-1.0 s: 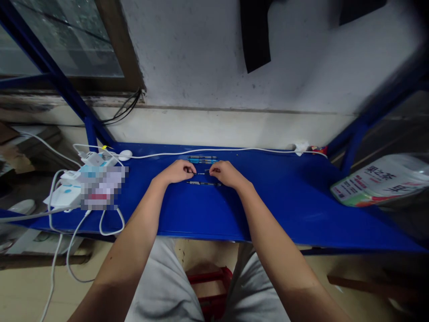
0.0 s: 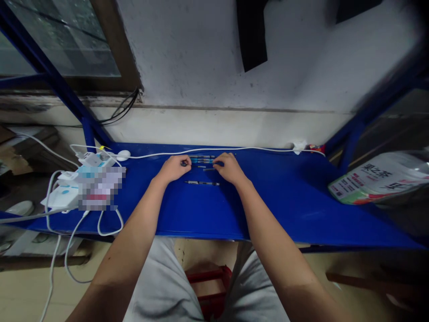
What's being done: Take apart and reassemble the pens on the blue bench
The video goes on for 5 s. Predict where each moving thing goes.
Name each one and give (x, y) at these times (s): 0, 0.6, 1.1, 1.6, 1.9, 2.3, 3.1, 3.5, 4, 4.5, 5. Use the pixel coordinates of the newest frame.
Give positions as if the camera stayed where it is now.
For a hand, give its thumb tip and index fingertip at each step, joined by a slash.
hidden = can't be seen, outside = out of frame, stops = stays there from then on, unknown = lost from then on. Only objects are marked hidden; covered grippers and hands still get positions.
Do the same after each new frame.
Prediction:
dark grey pen: (209, 169) (201, 167) (195, 152) (197, 153) stops
left hand: (189, 167)/(191, 167) (192, 167)/(196, 165) (195, 150)/(194, 147) stops
right hand: (215, 164)/(212, 163) (209, 168)/(205, 169) (201, 164)/(200, 166) (200, 164)/(198, 166) (200, 164)/(198, 167) (200, 164)/(198, 166) (200, 164)/(198, 166) (201, 164)/(199, 165) (200, 161)/(199, 165) (199, 161)/(199, 166) (206, 156)/(203, 159)

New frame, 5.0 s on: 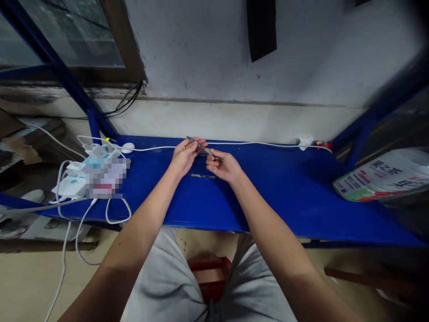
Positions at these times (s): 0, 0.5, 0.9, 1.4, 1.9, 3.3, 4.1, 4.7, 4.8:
dark grey pen: (202, 148) (211, 147) (210, 149) (210, 150) (210, 150) (204, 150) (201, 150) stops
clear pen with grey grip: (204, 176) (204, 176) (204, 176) (204, 176) (204, 176) (204, 176) (204, 176) (205, 157) (205, 152)
left hand: (200, 142)/(199, 141) (199, 144)/(199, 147) (183, 134)/(199, 147) (183, 135)/(201, 149) (182, 135)/(201, 149) (192, 149)/(194, 148) (190, 150)/(193, 151) (190, 145)/(194, 145) (194, 145)/(197, 144)
right hand: (210, 150)/(207, 152) (228, 140)/(215, 144) (230, 142)/(223, 146) (229, 142)/(223, 147) (229, 145)/(225, 146) (219, 150)/(215, 150) (210, 159)/(208, 164) (205, 159)/(205, 164) (206, 154)/(206, 160)

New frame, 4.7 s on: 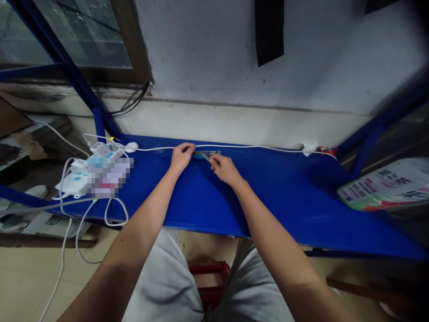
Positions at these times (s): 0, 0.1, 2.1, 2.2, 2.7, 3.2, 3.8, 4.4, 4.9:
clear pen with grey grip: (208, 159) (208, 155) (209, 149) (210, 149) (211, 153) (208, 155) (207, 157) (209, 155) (208, 159)
right hand: (208, 161)/(207, 166) (209, 156)/(208, 162) (209, 154)/(210, 160) (209, 154)/(211, 159) (212, 157)/(210, 157) (209, 161)/(215, 164) (212, 159)/(211, 164) stops

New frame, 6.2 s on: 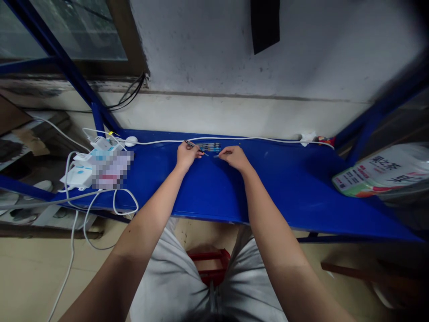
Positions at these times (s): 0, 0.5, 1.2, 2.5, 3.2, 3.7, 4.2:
clear pen with grey grip: (219, 156) (218, 156) (215, 164) stops
left hand: (201, 144)/(195, 145) (201, 145)/(196, 146) (204, 143)/(198, 144) (203, 152)/(204, 150) (196, 154)/(198, 151) (198, 155)/(199, 156) (197, 153)/(200, 155)

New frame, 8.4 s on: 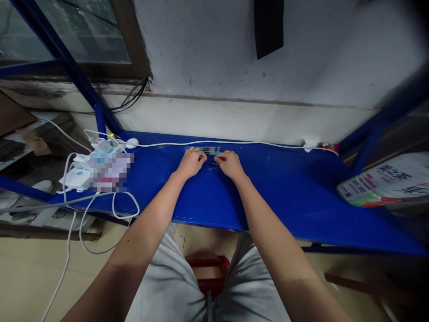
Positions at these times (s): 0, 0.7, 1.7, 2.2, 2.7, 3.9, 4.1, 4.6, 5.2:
left hand: (204, 158)/(206, 161) (203, 154)/(206, 158) (202, 155)/(204, 155) (197, 153)/(200, 154) (198, 153)/(201, 154) (207, 164)/(208, 165) (207, 162)/(208, 165) (208, 159)/(211, 162) (206, 155)/(206, 155)

